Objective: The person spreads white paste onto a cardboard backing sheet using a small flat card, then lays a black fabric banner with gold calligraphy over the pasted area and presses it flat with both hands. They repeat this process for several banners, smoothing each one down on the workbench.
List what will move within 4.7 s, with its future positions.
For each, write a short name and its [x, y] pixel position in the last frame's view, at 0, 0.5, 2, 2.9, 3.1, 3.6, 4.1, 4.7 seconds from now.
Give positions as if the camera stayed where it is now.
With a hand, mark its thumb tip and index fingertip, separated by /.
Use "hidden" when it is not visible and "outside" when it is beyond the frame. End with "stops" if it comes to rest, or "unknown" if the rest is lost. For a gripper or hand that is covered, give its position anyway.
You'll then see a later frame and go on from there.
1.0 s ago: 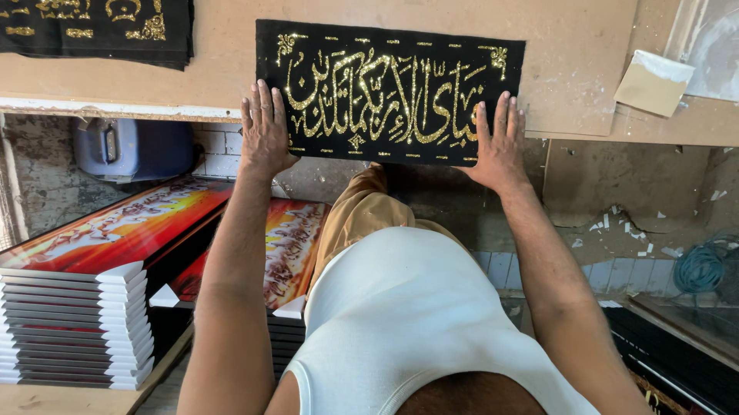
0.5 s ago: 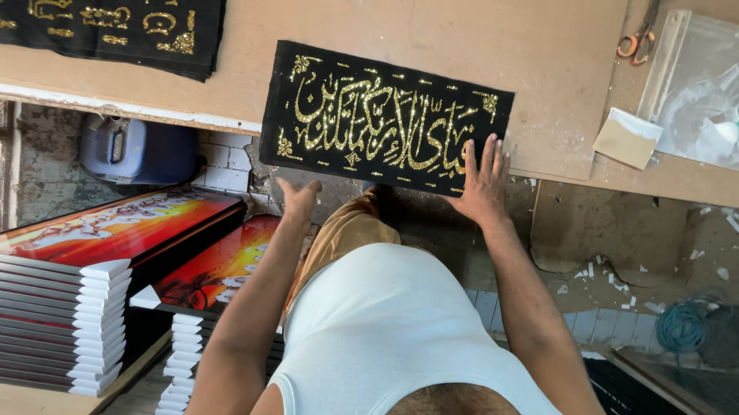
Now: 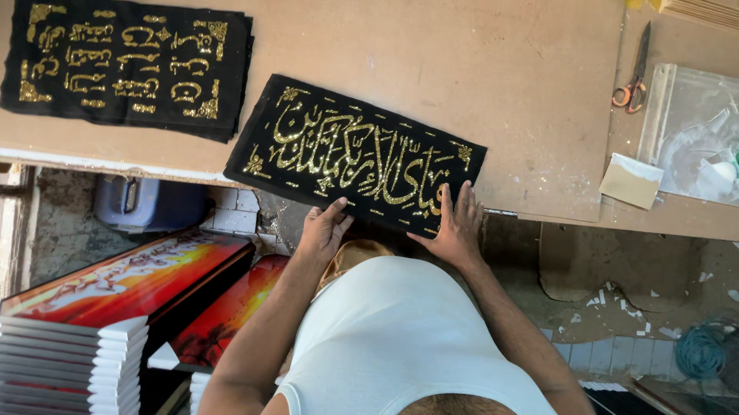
black banner with gold Arabic calligraphy: [356, 156] [234, 43] outside outside hidden hidden hidden hidden
small flat paste-spreading card: [632, 181] [632, 181] [632, 181] [632, 181] [632, 181] [628, 188] outside [718, 170]
left hand: [341, 199]/[333, 199] [183, 49]/[178, 60] outside [251, 91]/[230, 84] [365, 123]/[349, 101] [500, 169]/[507, 143] [537, 162]/[531, 138] [533, 161]/[526, 140]
right hand: [409, 236]/[447, 182] [372, 103]/[400, 89] [356, 127]/[397, 102] [550, 193]/[537, 190] [593, 212]/[600, 218] [617, 195]/[653, 210] outside [716, 192]/[736, 176]

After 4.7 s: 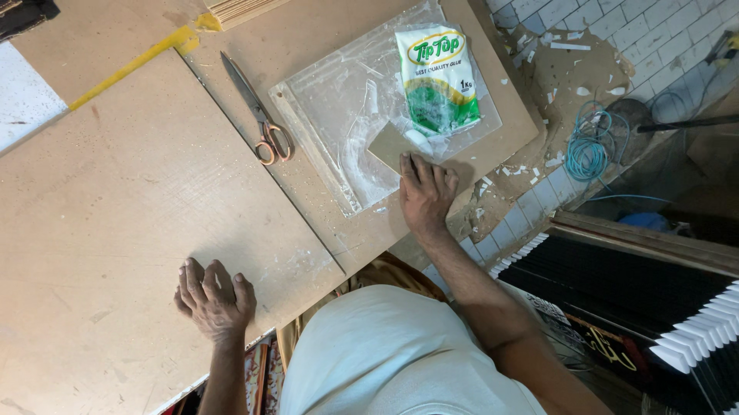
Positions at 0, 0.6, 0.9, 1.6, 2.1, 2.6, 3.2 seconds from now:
small flat paste-spreading card: [395, 149] [389, 160] [428, 163] [445, 158] [421, 150] [369, 227] [234, 344]
tan cardboard backing sheet: [231, 3] [231, 3] [231, 3] outside outside [153, 339] [196, 308]
left hand: [236, 275]/[211, 264] [226, 230]/[203, 231] [217, 54]/[195, 54] [152, 32]/[144, 37] outside [159, 320]/[130, 307] [127, 375]/[89, 357]
right hand: [406, 175]/[406, 154] [404, 183]/[402, 167] [446, 167]/[435, 158] [460, 163]/[452, 152] [439, 169]/[427, 152] [374, 257]/[362, 240] [223, 386]/[222, 369]

